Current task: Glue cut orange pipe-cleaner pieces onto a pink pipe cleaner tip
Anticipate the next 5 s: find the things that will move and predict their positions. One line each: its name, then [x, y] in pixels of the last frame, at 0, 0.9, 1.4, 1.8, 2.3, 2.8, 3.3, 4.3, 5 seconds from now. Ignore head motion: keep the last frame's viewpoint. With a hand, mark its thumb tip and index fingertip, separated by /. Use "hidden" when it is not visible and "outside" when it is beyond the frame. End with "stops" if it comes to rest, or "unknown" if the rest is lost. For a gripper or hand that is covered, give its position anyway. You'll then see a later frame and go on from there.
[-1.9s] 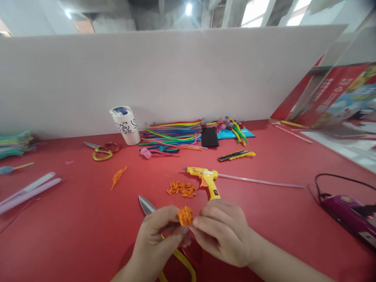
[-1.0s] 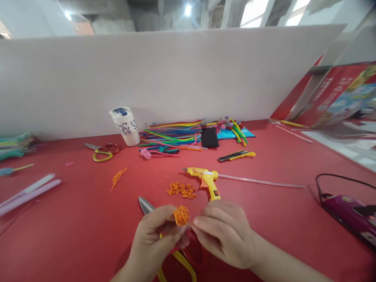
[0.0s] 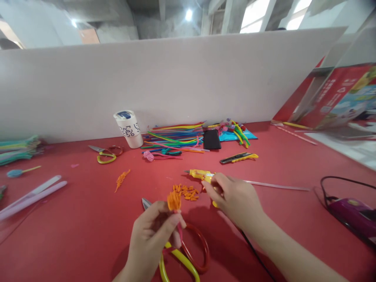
pink pipe cleaner with orange tip: [177, 218] [171, 210] [165, 217] [167, 217] [168, 217] [168, 217] [169, 217] [164, 213] [172, 216]
yellow hot glue gun: [206, 178] [208, 174] [211, 192] [208, 199] [207, 201] [206, 201] [206, 201] [211, 188] [207, 180]
left hand: [177, 213]/[177, 218] [170, 197]/[171, 202] [164, 196]/[161, 203] [166, 196]/[164, 200] [167, 197]/[165, 200] [168, 196]/[166, 200] [167, 196]/[165, 200] [162, 191]/[159, 196] [171, 196]/[169, 201]
right hand: [208, 186]/[214, 194] [209, 183]/[206, 189] [208, 202]/[200, 205] [199, 206]/[199, 209] [197, 208]/[195, 210] [196, 209]/[194, 211] [197, 209]/[195, 212] [201, 194]/[203, 202] [208, 179]/[217, 188]

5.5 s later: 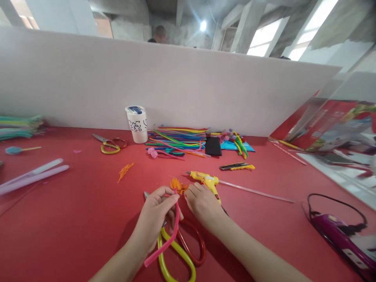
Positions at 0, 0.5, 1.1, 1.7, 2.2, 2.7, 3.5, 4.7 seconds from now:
pink pipe cleaner with orange tip: [177, 213] [181, 218] [185, 226] [187, 228] [187, 224] [189, 224] [185, 209] [192, 221]
cut orange pipe-cleaner piece: hidden [195, 191] [193, 200] [192, 200] [192, 197] [193, 198] hidden hidden
left hand: [179, 194]/[175, 199] [184, 201]/[180, 205] [189, 208]/[185, 213] [190, 212]/[186, 217] [190, 208]/[185, 211] [193, 209]/[187, 213] [188, 212]/[187, 217] [194, 226]/[196, 234]
right hand: [189, 194]/[187, 201] [199, 190]/[196, 187] [197, 199]/[196, 201] [196, 198]/[197, 204] [198, 206]/[194, 200] [197, 206]/[194, 199] [201, 213]/[198, 207] [206, 227]/[200, 223]

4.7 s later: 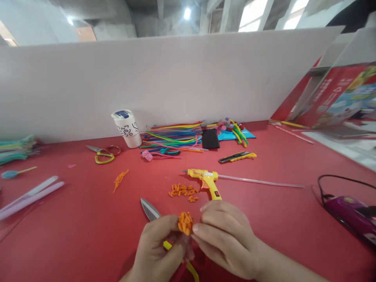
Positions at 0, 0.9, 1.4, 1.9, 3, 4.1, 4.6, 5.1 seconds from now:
pink pipe cleaner with orange tip: [186, 229] [187, 226] [187, 226] [187, 226] [181, 226] [172, 222] stops
yellow hot glue gun: [207, 179] [207, 179] [207, 179] [207, 179] [204, 177] [203, 196] [202, 196] [200, 196]
left hand: [189, 233]/[193, 242] [192, 226]/[191, 231] [191, 224]/[189, 229] [190, 224]/[188, 229] [178, 204]/[176, 211] [166, 194]/[161, 200] stops
right hand: [201, 235]/[193, 231] [195, 220]/[190, 213] [194, 216]/[189, 209] [194, 216]/[188, 209] [205, 181]/[210, 183] [195, 200]/[197, 210] [196, 203]/[209, 219] [195, 203]/[205, 219]

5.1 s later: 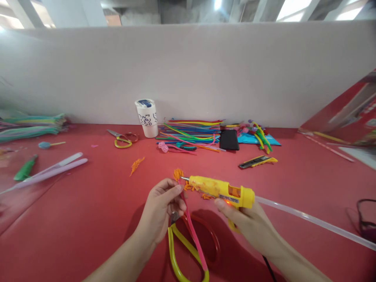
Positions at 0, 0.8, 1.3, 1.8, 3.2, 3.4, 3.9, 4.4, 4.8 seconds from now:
pink pipe cleaner with orange tip: [187, 212] [187, 214] [191, 218] [192, 220] [199, 231] stops
yellow hot glue gun: [225, 193] [225, 179] [222, 180] stops
left hand: [183, 185]/[177, 190] [184, 186]/[178, 191] [190, 190]/[183, 195] [192, 192]/[185, 197] [202, 208]/[197, 212] [201, 205]/[195, 211] [203, 207]/[198, 212] stops
right hand: [215, 200]/[224, 217] [218, 183]/[225, 193] [222, 179]/[229, 188] [207, 193]/[204, 198] [211, 199]/[211, 196] [207, 206]/[207, 196] stops

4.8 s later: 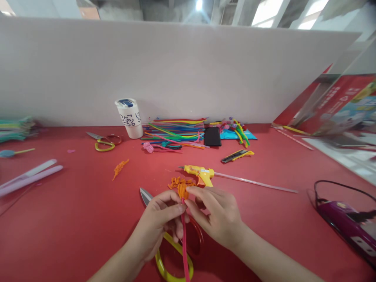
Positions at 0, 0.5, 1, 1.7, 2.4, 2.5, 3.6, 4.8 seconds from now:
pink pipe cleaner with orange tip: [184, 225] [185, 225] [184, 223] [187, 222] [186, 226] [186, 226] [178, 221] [171, 213]
yellow hot glue gun: [202, 174] [202, 174] [202, 174] [202, 174] [202, 174] [202, 174] [207, 165] [200, 188]
left hand: [186, 204]/[181, 208] [187, 204]/[181, 206] [185, 203]/[182, 206] [188, 209]/[184, 213] [186, 207]/[182, 209] [186, 208]/[182, 210] [174, 191]/[177, 194] [168, 186]/[162, 194]
right hand: [190, 201]/[188, 192] [190, 201]/[187, 193] [190, 203]/[190, 196] [192, 208]/[191, 206] [190, 203]/[187, 194] [190, 204]/[187, 195] [207, 172]/[204, 174] [195, 195]/[188, 197]

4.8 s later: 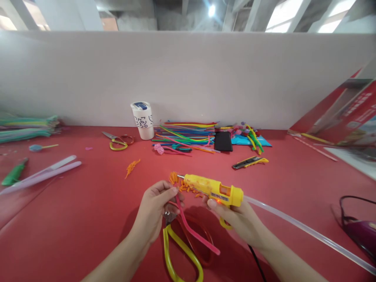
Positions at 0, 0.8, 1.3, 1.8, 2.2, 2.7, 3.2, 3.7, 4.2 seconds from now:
pink pipe cleaner with orange tip: [182, 215] [183, 214] [183, 214] [181, 210] [183, 214] [187, 222] [189, 225] [185, 223] [185, 226]
yellow hot glue gun: [216, 193] [214, 195] [214, 195] [216, 191] [221, 176] [216, 178] stops
left hand: [180, 188]/[173, 195] [178, 187]/[173, 192] [178, 187]/[173, 192] [176, 185]/[170, 190] [179, 188]/[173, 193] [187, 194]/[181, 200] [191, 197]/[184, 202] [186, 193]/[179, 198] [188, 195]/[182, 200]
right hand: [208, 199]/[200, 201] [207, 201]/[208, 213] [204, 201]/[196, 200] [207, 195]/[208, 206] [213, 180]/[220, 192] [203, 192]/[203, 194] [205, 189]/[203, 191] [198, 200]/[194, 203] [200, 190]/[197, 191]

